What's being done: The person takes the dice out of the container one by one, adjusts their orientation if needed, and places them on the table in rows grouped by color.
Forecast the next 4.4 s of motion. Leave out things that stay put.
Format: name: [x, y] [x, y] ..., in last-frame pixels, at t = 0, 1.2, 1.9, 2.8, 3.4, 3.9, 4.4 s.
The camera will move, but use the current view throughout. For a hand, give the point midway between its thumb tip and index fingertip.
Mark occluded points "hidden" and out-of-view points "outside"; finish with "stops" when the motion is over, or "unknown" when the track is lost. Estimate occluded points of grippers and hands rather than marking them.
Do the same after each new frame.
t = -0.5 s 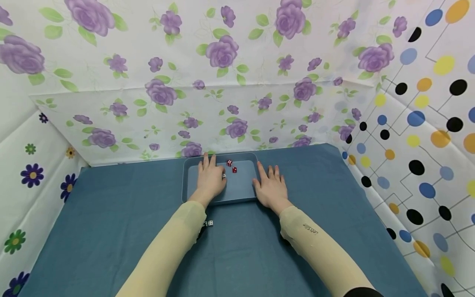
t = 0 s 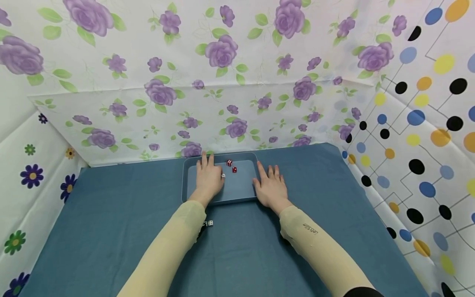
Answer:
small white die: [223, 176] [221, 196] [222, 212] [217, 220] stops
left hand: [220, 175] [217, 198] [218, 212] [213, 220] stops

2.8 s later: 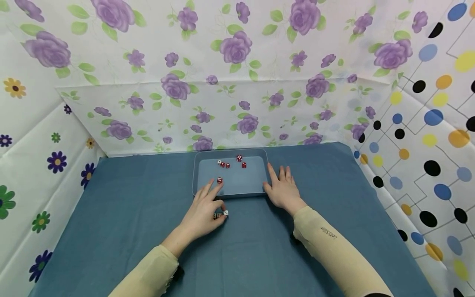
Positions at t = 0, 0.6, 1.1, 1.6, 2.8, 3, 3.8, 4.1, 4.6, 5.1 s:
left hand: [222, 213] [222, 214] [222, 214] [222, 215] [216, 192] [214, 185] [215, 162] stops

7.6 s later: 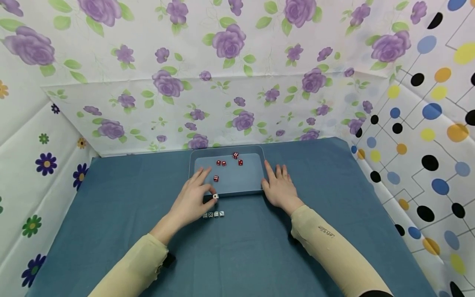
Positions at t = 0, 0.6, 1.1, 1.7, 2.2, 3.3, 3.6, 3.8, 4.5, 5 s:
small white die: [215, 196] [226, 209] [228, 213] stops
left hand: [213, 197] [223, 209] [225, 213] [224, 212] [224, 212] [227, 210] [229, 208] [227, 205] [213, 189] [210, 179]

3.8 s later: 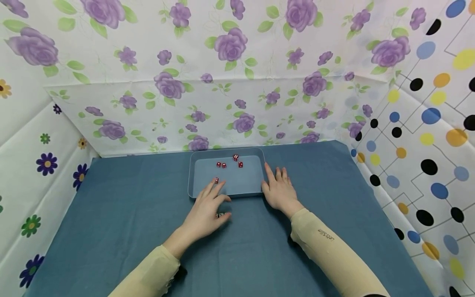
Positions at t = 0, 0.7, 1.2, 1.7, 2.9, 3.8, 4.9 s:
red die with white pips: [216, 180] [216, 180] [216, 180] [216, 180] [215, 180] [214, 178] [203, 197]
left hand: [227, 207] [213, 191] [210, 181] [215, 179] [215, 182] [214, 180] [203, 197]

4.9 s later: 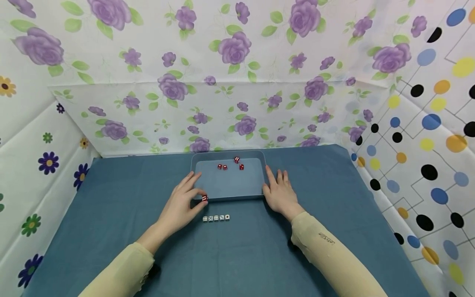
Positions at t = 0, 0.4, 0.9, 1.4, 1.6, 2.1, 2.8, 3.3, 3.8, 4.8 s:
red die with white pips: [204, 198] [201, 209] [201, 222] [201, 226] stops
left hand: [205, 199] [201, 210] [200, 222] [201, 226] [202, 226] [203, 227] [203, 227] [204, 226] [204, 226] [214, 202]

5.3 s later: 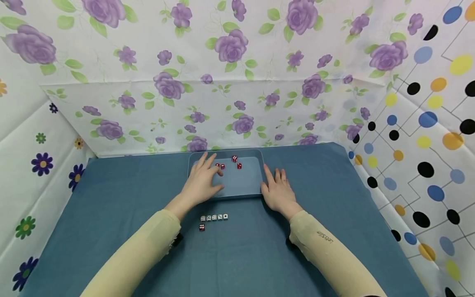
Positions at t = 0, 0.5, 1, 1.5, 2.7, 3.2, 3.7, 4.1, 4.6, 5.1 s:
red die with white pips: [235, 158] [235, 158] [235, 158] [235, 159] [233, 161] [231, 167] [227, 174] [225, 183] [215, 198] [208, 221]
left hand: [220, 181] [226, 163] [233, 158] [232, 159] [227, 161] [227, 169] [226, 176] [223, 185] [213, 201] [208, 222]

